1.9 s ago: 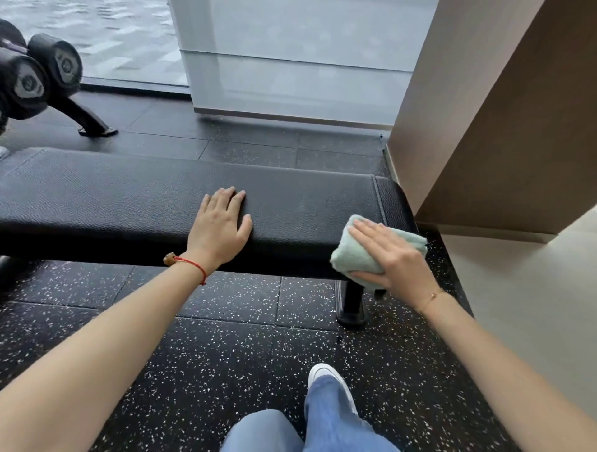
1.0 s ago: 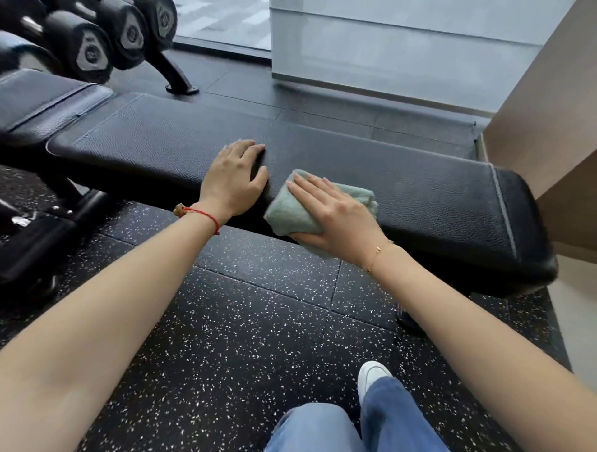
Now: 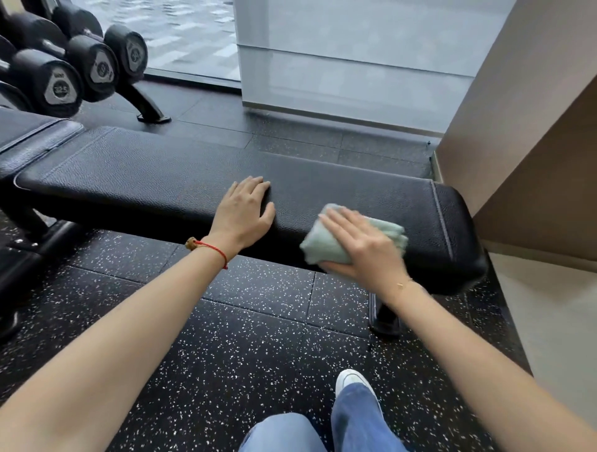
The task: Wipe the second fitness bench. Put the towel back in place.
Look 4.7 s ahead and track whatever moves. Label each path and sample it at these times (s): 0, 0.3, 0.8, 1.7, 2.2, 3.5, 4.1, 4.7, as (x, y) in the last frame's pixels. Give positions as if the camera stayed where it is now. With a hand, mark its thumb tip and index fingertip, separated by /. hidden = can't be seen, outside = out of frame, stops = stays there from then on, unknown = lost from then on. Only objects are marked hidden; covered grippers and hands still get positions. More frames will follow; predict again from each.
light green towel: (351, 240) (380, 247) (384, 245) outside hidden hidden hidden hidden
left hand: (272, 203)/(268, 180) (290, 196)/(286, 175) (295, 203)/(290, 182) outside unknown
right hand: (319, 261)/(326, 216) (352, 269)/(359, 224) (350, 267)/(358, 217) outside unknown

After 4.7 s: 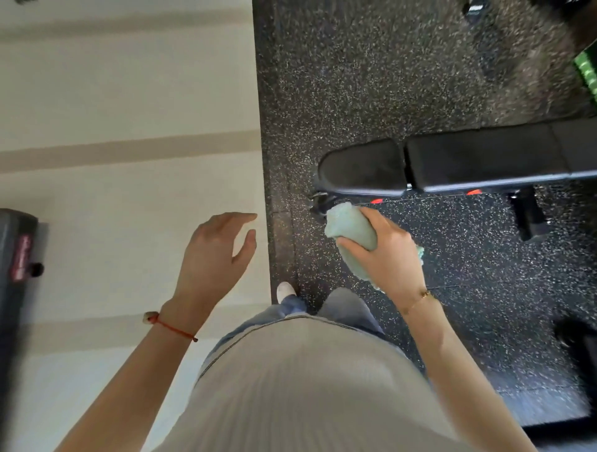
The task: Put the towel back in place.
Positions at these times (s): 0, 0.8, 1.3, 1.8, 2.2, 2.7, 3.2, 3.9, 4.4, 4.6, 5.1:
light green towel: (364, 241) (310, 30) outside outside outside outside outside outside outside outside outside
left hand: (248, 235)/(250, 219) (212, 19)/(213, 12) outside outside outside outside outside outside outside outside outside
right hand: (339, 237)/(356, 208) (291, 27)/(302, 9) outside outside outside outside outside outside outside outside outside

